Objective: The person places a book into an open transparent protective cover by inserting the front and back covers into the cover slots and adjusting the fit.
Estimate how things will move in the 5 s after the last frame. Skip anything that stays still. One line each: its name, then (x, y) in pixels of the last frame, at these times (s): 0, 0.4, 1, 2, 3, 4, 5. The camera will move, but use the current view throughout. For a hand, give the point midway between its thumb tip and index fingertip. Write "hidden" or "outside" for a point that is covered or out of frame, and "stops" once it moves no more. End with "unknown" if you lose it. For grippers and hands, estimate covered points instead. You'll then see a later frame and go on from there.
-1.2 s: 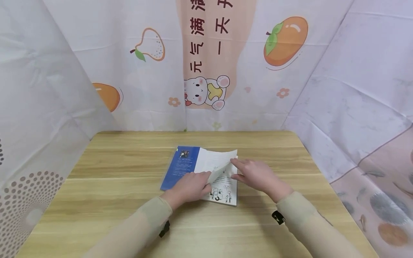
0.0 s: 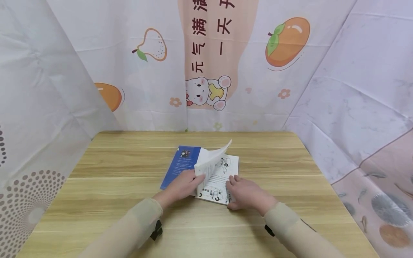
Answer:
left hand: (210, 174) (203, 177) (194, 174) (188, 165) (192, 169) (183, 164) (174, 165)
right hand: (232, 197) (234, 198) (237, 200) (212, 182) (202, 161) (225, 168) (227, 189)

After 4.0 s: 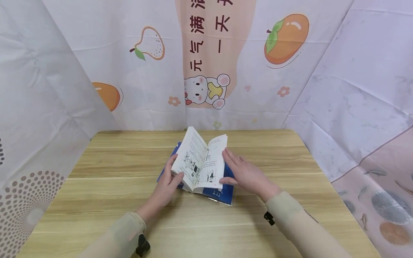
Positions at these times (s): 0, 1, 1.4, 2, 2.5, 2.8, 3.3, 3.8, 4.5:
blue paperback book: (201, 167) (203, 167) (202, 169) (201, 175) (201, 175) (201, 175) (200, 173) (199, 171) (193, 171)
transparent plastic book cover: hidden hidden hidden (230, 164) (230, 164) (230, 164) (230, 164) (230, 164) (223, 176)
left hand: (182, 164) (173, 165) (174, 173) (173, 187) (174, 190) (177, 191) (192, 186) (210, 180) (213, 173)
right hand: (224, 167) (226, 188) (227, 187) (227, 188) (226, 188) (226, 186) (227, 181) (220, 176) (213, 171)

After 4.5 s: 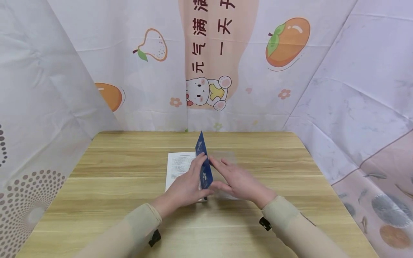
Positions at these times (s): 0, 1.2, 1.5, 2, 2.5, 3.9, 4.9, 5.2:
left hand: (214, 174) (209, 178) (209, 180) (207, 182) (206, 183) (205, 187) (206, 191) (207, 192)
right hand: (214, 172) (233, 176) (234, 182) (234, 186) (233, 187) unknown

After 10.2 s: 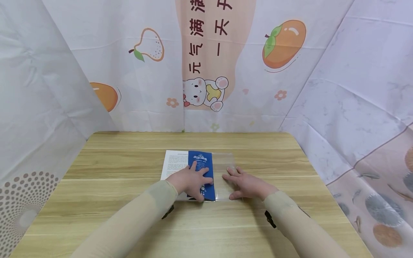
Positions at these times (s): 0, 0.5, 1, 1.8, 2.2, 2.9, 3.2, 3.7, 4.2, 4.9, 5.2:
left hand: (213, 193) (213, 192) (214, 191) (213, 189) (213, 186) (215, 181) (213, 178) (210, 175) (210, 176) (213, 179) (214, 182)

